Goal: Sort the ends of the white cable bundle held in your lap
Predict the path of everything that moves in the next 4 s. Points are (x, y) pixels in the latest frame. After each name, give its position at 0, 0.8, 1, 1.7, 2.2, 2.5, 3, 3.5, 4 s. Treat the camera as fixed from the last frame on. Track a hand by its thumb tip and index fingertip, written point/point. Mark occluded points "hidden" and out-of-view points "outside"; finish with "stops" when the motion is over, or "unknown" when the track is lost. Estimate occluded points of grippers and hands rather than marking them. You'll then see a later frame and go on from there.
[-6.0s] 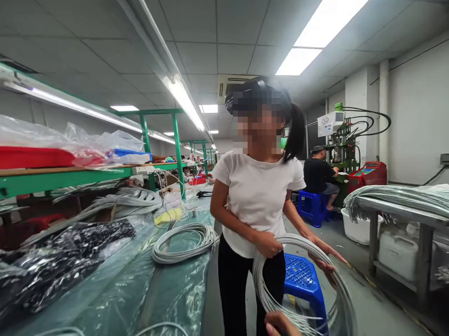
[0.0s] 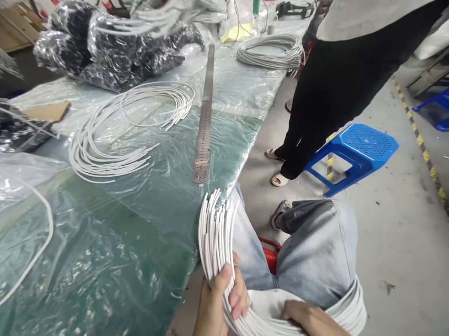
large white cable bundle: (256, 324) (257, 325) (259, 325) (264, 326) (268, 325) (270, 322) (270, 323) (270, 323) (273, 326)
small bunch of white cables: hidden hidden hidden hidden (260, 266) (261, 264) (270, 264) (278, 264) (279, 264)
left hand: (228, 262)/(240, 264) (240, 271)/(245, 273) (243, 277)/(248, 279) (241, 279)/(255, 290) (240, 284)/(254, 282) (245, 282)/(259, 285) (249, 284)/(255, 324) (248, 283)/(258, 288) (248, 286)/(258, 289)
right hand: outside/(284, 326) (255, 242)/(259, 263) (245, 245)/(254, 256) (255, 250)/(258, 258) (250, 243)/(244, 245) (246, 248)/(248, 253) (256, 242)/(256, 257) (255, 244)/(259, 253) (257, 243)/(259, 252)

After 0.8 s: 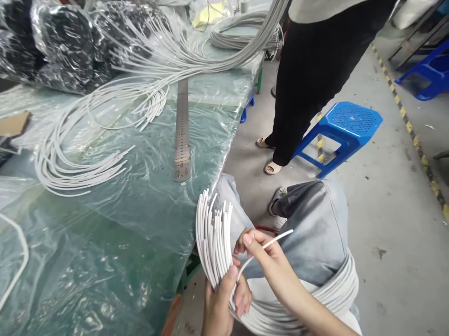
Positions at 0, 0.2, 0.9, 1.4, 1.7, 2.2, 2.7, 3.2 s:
large white cable bundle: (249, 315) (251, 316) (256, 316) (260, 315) (261, 311) (262, 312) (261, 312) (264, 314)
small bunch of white cables: hidden hidden hidden (248, 258) (250, 256) (258, 255) (265, 253) (266, 253)
left hand: (231, 265)/(238, 266) (234, 271)/(241, 271) (232, 273)/(248, 281) (233, 278)/(246, 273) (236, 276)/(250, 276) (240, 277)/(250, 313) (240, 276)/(250, 279) (240, 279)/(251, 280)
right hand: (241, 235)/(248, 255) (230, 241)/(243, 249) (241, 243)/(246, 250) (235, 238)/(232, 239) (233, 243)/(236, 247) (241, 236)/(245, 250) (240, 238)/(247, 245) (243, 236)/(247, 244)

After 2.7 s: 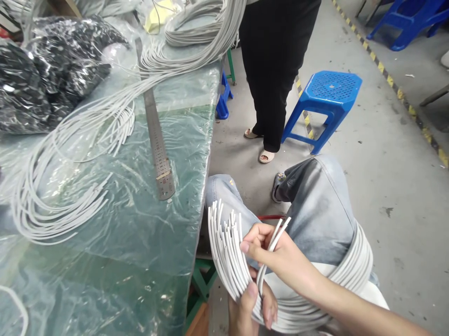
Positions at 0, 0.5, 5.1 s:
large white cable bundle: (277, 315) (281, 316) (263, 291)
left hand: (250, 281)/(262, 280) (252, 283)/(263, 281) (275, 280)/(276, 279)
right hand: (239, 246)/(250, 248) (242, 242)/(250, 247) (269, 230)/(267, 244)

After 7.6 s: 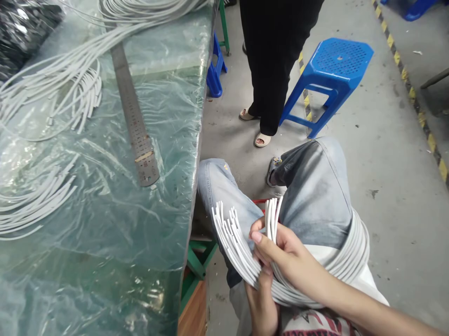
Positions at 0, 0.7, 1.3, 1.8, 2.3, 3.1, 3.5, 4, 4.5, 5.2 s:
large white cable bundle: (274, 289) (279, 294) (283, 297) (280, 287) (280, 290) (282, 283) (268, 282) (268, 281) (290, 291) (296, 293)
small bunch of white cables: (272, 238) (270, 240) (268, 245) (266, 237) (271, 232) (285, 233) (271, 232) (274, 233) (289, 219) (287, 231)
left hand: (267, 261)/(267, 254) (270, 269)/(263, 248) (278, 273)/(283, 267) (268, 265)/(267, 249) (270, 261)/(269, 247) unknown
right hand: (252, 229)/(253, 240) (252, 246)/(251, 248) (257, 262)/(257, 261) (255, 242)/(258, 246) (258, 227)/(257, 232) (279, 227)/(278, 254) (259, 234)/(271, 244) (256, 252)/(265, 253) (267, 228)/(275, 233) (268, 237)/(280, 253)

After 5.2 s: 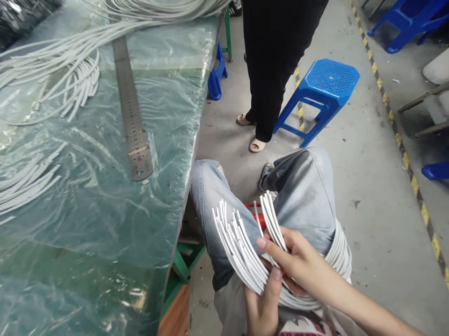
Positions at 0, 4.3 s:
small bunch of white cables: (275, 233) outside

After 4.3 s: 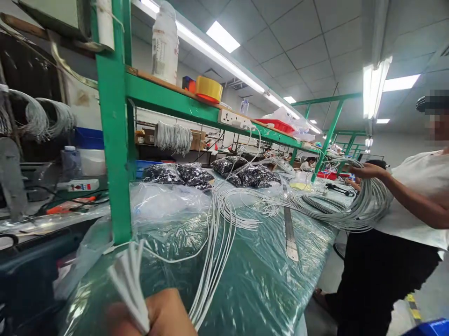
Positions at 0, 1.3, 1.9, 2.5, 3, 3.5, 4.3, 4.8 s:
small bunch of white cables: (207, 285) (263, 223) (263, 223) (263, 223) (263, 223) (263, 223) (263, 223) hidden
right hand: (118, 295)/(128, 316) outside outside outside outside outside outside outside

